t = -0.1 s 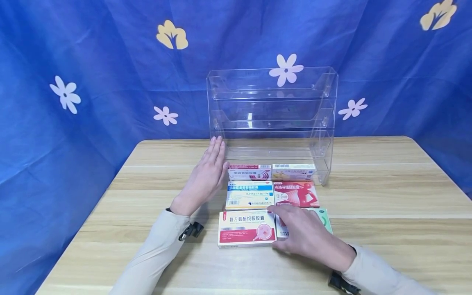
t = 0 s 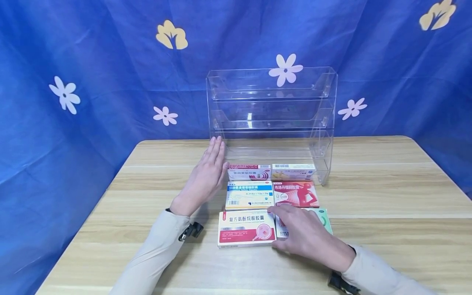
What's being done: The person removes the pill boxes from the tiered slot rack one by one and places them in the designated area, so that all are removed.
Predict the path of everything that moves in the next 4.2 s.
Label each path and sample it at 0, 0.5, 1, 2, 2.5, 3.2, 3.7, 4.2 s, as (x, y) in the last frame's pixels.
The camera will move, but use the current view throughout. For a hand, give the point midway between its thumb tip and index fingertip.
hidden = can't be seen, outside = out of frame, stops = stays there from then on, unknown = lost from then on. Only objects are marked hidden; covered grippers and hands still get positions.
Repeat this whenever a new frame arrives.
right hand: (257, 229) (256, 236) (257, 235) (306, 209) (299, 167) (297, 168) (301, 161) (305, 163)

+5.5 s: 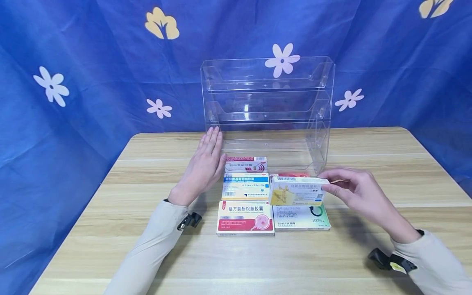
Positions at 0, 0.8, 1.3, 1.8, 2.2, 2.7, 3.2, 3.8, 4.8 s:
yellow and white medicine box: (298, 192) (303, 227) (306, 244) stops
right hand: (309, 184) (310, 213) (310, 230) (311, 228) (310, 224) (296, 207) (282, 186) (266, 172) (250, 161)

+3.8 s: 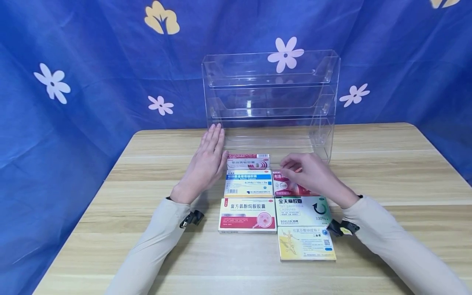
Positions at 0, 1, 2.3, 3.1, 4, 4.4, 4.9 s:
white medicine box with magenta swirl: (249, 161) (248, 162) (256, 162) (263, 166) (260, 179) (258, 184) (252, 200)
right hand: (269, 170) (252, 158) (265, 157) (273, 162) (271, 170) (269, 176) (264, 192)

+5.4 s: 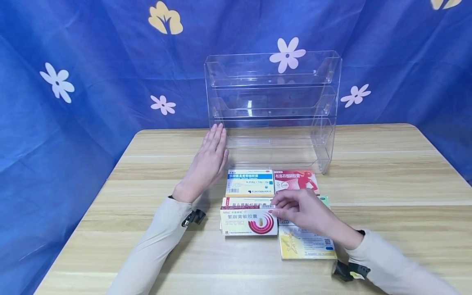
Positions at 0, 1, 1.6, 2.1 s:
white medicine box with magenta swirl: (249, 221) (251, 248) stops
right hand: (260, 212) (261, 238) (264, 264) (240, 268)

